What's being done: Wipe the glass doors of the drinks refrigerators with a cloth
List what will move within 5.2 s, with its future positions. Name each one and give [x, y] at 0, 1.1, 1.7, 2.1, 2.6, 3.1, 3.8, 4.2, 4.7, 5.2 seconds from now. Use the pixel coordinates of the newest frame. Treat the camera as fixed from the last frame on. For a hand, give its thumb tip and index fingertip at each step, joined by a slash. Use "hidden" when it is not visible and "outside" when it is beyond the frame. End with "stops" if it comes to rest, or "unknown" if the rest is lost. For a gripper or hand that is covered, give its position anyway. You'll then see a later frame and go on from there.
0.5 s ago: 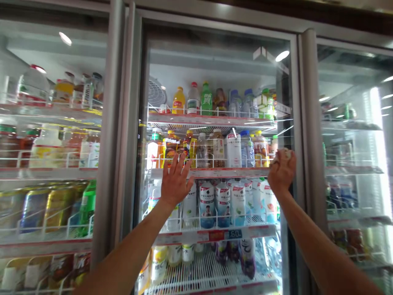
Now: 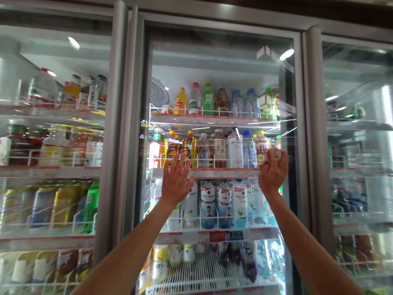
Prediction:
small beige cloth: [274, 156] [265, 159] [251, 159] [271, 156] [272, 151] [259, 135] [178, 128] [208, 118] [278, 129] [293, 135]
left hand: [193, 176]/[192, 160] [192, 176]/[192, 161] [192, 175]/[193, 160] [192, 175]/[192, 160] [192, 175]/[192, 160] [167, 155]/[163, 141] [157, 150]/[153, 136] [166, 142]/[162, 128] [169, 142]/[161, 127] [171, 142]/[161, 128]
right hand: [264, 163]/[266, 150] [260, 167]/[260, 154] [247, 169]/[247, 156] [259, 164]/[260, 149] [262, 157]/[265, 144] [250, 140]/[254, 128] [182, 135]/[177, 124] [205, 128]/[204, 116] [272, 133]/[275, 122] [286, 139]/[287, 127]

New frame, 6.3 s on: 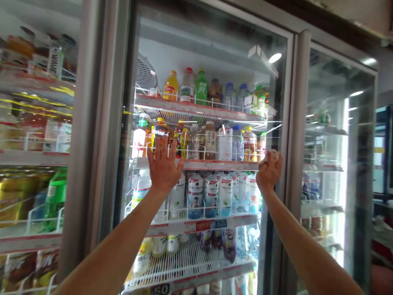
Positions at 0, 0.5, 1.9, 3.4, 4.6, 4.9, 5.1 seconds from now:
small beige cloth: [272, 157] [273, 168] [209, 189] [178, 189] [176, 187] [189, 205] [162, 202]
left hand: [183, 159]/[177, 140] [183, 161]/[177, 142] [182, 192]/[179, 176] [174, 206]/[172, 187] [176, 193]/[172, 177] [188, 213]/[192, 199] [163, 207]/[156, 192]
right hand: [264, 162]/[267, 150] [264, 173]/[267, 161] [212, 202]/[206, 191] [184, 201]/[180, 182] [246, 172]/[250, 158] [248, 173]/[251, 159] [244, 177]/[250, 162]

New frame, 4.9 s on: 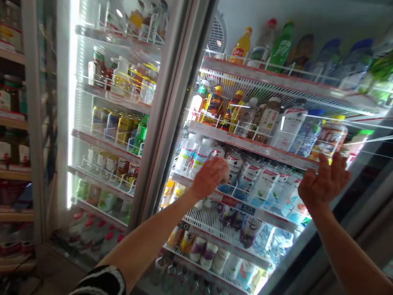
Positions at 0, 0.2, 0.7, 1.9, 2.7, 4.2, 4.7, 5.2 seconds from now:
small beige cloth: [223, 172] [202, 160] [197, 166] [221, 205] [221, 146] [232, 170] [235, 181] [282, 164]
left hand: [220, 179]/[228, 168] [201, 164]/[200, 149] [198, 171]/[195, 157] [217, 210]/[226, 207] [219, 154]/[228, 142] [213, 184]/[210, 176] [205, 203]/[202, 193] [280, 175]/[259, 160]
right hand: [309, 169]/[323, 153] [300, 172]/[320, 157] [293, 177]/[312, 164] [278, 187]/[290, 174] [278, 186]/[290, 173] unknown

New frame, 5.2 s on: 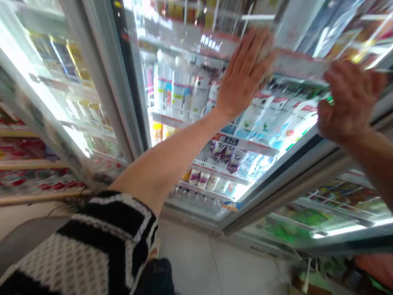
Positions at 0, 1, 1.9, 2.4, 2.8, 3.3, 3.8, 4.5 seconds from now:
small beige cloth: [266, 64] [312, 107] [268, 92] [245, 78] [218, 75] [174, 62] [195, 86] [246, 61]
left hand: [258, 81]/[239, 69] [302, 124]/[327, 114] [256, 108]/[277, 98] [235, 96]/[252, 84] [208, 94]/[222, 82] [176, 79]/[183, 56] [190, 94]/[201, 83] [235, 82]/[254, 66]
right hand: [318, 102]/[319, 84] outside [298, 169]/[308, 150] [256, 153]/[259, 135] [238, 137]/[240, 118] [229, 121]/[233, 102] [231, 123]/[235, 102] [258, 137]/[262, 119]

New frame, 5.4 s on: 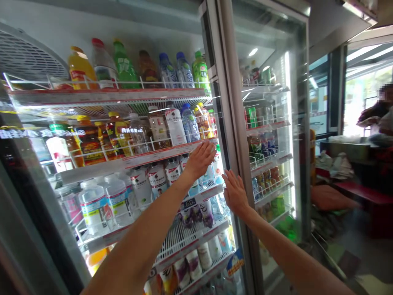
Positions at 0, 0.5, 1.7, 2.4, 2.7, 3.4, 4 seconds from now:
small beige cloth: hidden hidden [124, 222] [128, 210] [140, 181] hidden hidden
left hand: [212, 162]/[216, 154] [208, 175]/[213, 166] [118, 229]/[129, 219] [124, 219]/[132, 208] [140, 197]/[144, 186] [176, 190]/[182, 180] [202, 187]/[209, 177]
right hand: [227, 187]/[221, 175] [231, 187]/[226, 172] [170, 197]/[162, 182] [165, 198]/[155, 184] [180, 194]/[172, 180] [204, 189]/[198, 175] [224, 194]/[218, 181]

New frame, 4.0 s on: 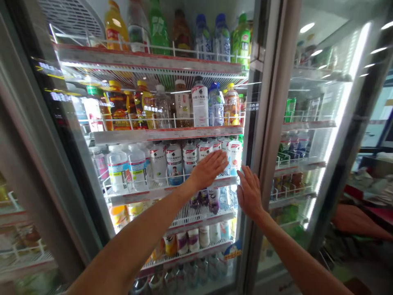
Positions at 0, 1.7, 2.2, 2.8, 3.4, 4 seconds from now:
small beige cloth: hidden [208, 218] [169, 226] [137, 279] [155, 237] [175, 234]
left hand: [218, 173]/[227, 165] [134, 251]/[122, 244] [130, 254]/[123, 243] [117, 275]/[109, 264] [132, 269]/[128, 265] [137, 264]/[130, 259]
right hand: [240, 186]/[237, 171] [205, 222]/[206, 214] [174, 228]/[172, 222] [139, 278]/[128, 277] [162, 241]/[155, 235] [176, 241]/[171, 233]

